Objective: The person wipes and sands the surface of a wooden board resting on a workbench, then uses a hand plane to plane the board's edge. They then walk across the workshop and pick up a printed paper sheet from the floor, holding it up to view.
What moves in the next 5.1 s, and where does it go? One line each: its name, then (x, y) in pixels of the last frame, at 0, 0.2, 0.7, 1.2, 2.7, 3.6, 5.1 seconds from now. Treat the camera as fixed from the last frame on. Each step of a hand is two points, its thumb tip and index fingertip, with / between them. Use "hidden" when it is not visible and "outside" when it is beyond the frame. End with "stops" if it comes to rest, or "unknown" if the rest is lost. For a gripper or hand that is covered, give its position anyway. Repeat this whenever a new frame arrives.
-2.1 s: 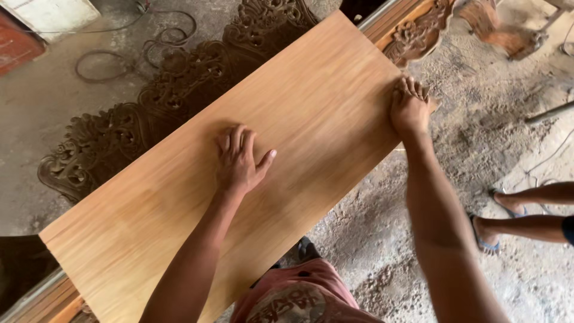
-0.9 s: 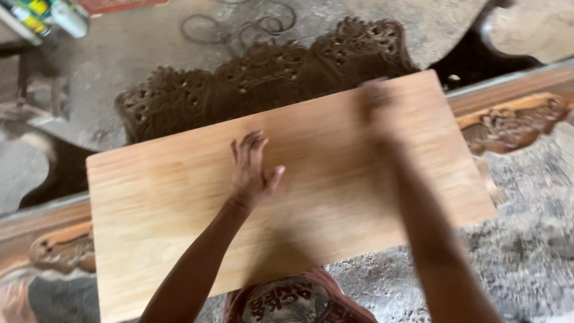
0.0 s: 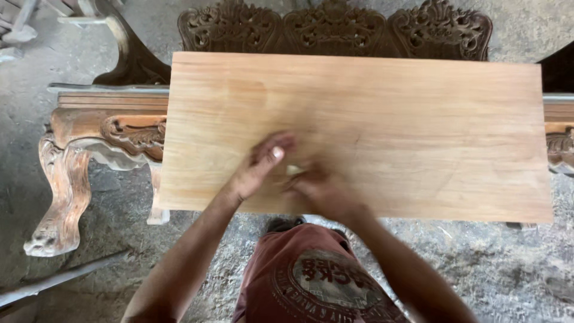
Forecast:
folded maroon sandpaper: (296, 172) (331, 193) (276, 162) (305, 178) (157, 154) (220, 114) (171, 70)
left hand: (282, 158)/(292, 138) (334, 197)/(342, 196) (273, 172)/(273, 151) (298, 193)/(295, 177) (174, 146)/(159, 139) (232, 112)/(225, 97) (198, 59)/(185, 45)
right hand: (297, 177)/(295, 179) (335, 170)/(332, 170) (337, 124)/(333, 111) (346, 113)/(342, 89) (357, 108)/(355, 86) (364, 106)/(357, 86) (370, 102)/(366, 87)

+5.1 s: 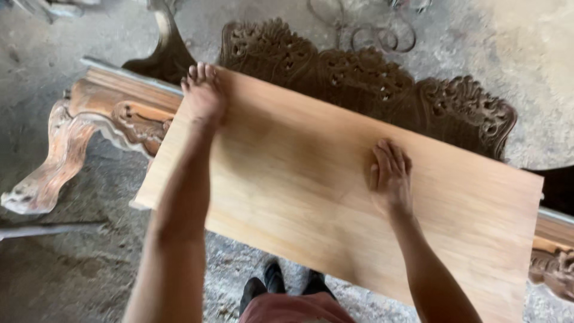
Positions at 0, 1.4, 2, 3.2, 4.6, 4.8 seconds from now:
folded maroon sandpaper: (203, 77) (291, 111) (211, 81) (253, 210) (332, 230) (430, 280)
left hand: (231, 75)/(224, 59) (296, 113)/(298, 92) (237, 77)/(229, 55) (256, 222)/(259, 201) (368, 180)/(378, 154) (364, 183)/(375, 154)
right hand: (378, 163)/(378, 147) (385, 161)/(389, 146) (390, 159)/(390, 150) (392, 154)/(391, 148) (313, 243)/(326, 222) (422, 279)/(440, 272)

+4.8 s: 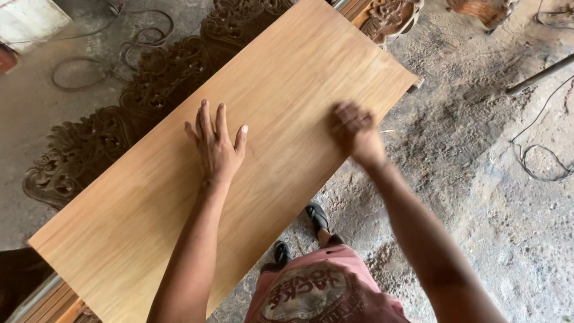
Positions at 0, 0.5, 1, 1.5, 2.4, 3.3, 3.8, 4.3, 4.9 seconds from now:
light rectangular wooden board: (229, 170) (229, 170) (229, 170) (229, 170) (229, 170) (234, 162) (156, 86) (142, 110) (230, 139)
folded maroon sandpaper: (348, 117) (390, 103) (412, 80) (283, 99) (141, 179) outside hidden hidden hidden
left hand: (246, 130)/(223, 108) (253, 135)/(229, 111) (253, 136)/(231, 111) (218, 129)/(199, 114) (127, 198)/(105, 198) (38, 224)/(41, 257) outside outside outside
right hand: (345, 122)/(345, 107) (382, 106)/(380, 96) (410, 77)/(420, 68) (291, 112)/(276, 92) (146, 201)/(129, 188) outside outside (381, 42)/(378, 44) (387, 41)/(386, 41)

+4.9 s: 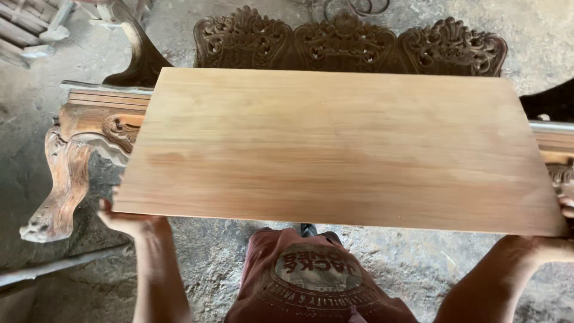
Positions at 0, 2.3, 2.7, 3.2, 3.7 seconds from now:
light rectangular wooden board: (339, 144) (337, 123) stops
folded maroon sandpaper: hidden (206, 164) (375, 181) (284, 189) (268, 190)
left hand: (101, 197)/(118, 187) (211, 180)/(210, 158) (348, 190)/(344, 174) (269, 201)/(266, 182) (255, 200)/(246, 187)
right hand: (561, 215)/(559, 213) (364, 142)/(372, 116) (371, 142)/(379, 115) (380, 136)/(391, 110) (392, 131)/(402, 119)

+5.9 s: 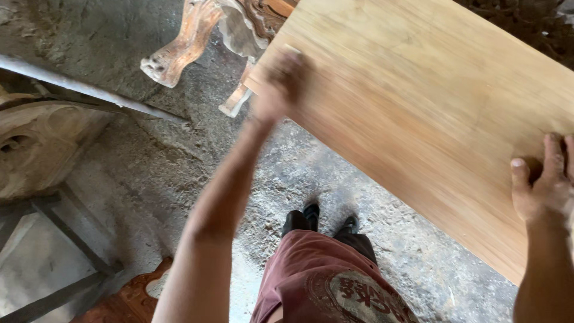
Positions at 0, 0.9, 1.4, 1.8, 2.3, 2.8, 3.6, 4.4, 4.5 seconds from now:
light rectangular wooden board: (453, 117) (453, 117) (418, 104) (388, 88) stops
folded maroon sandpaper: (291, 57) (246, 108) (262, 109) (260, 109) (257, 107) (257, 107) (257, 110) (224, 85) (217, 81)
left hand: (327, 94)/(332, 73) (237, 100)/(246, 95) (265, 94)/(270, 98) (273, 109)/(280, 109) (273, 109)/(282, 106) (273, 109)/(281, 109) (271, 114)/(276, 111) (226, 98)/(220, 82) (217, 91)/(216, 78)
right hand: (516, 161)/(551, 136) (522, 170)/(522, 170) (429, 122)/(457, 94) (376, 88)/(417, 53) (378, 86)/(423, 57) (382, 90)/(424, 62) (381, 92)/(420, 65) (382, 88)/(405, 62) (388, 88)/(405, 65)

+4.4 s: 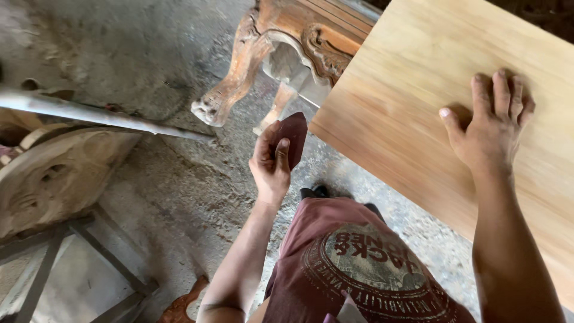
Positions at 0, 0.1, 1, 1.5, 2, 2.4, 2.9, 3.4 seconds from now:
folded maroon sandpaper: (292, 137) (286, 134) (315, 115) (468, 176) (464, 186) hidden hidden hidden
thin wood sliver: hidden hidden hidden hidden (367, 270) outside hidden hidden
left hand: (283, 140)/(275, 124) (274, 134)/(273, 121) (319, 132)/(323, 79) (410, 107)/(422, 59) (383, 206)/(375, 197) outside outside outside
right hand: (448, 117)/(477, 91) (453, 116)/(475, 93) (361, 144)/(370, 123) (441, 178)/(501, 173) (348, 280)/(345, 290) outside outside outside

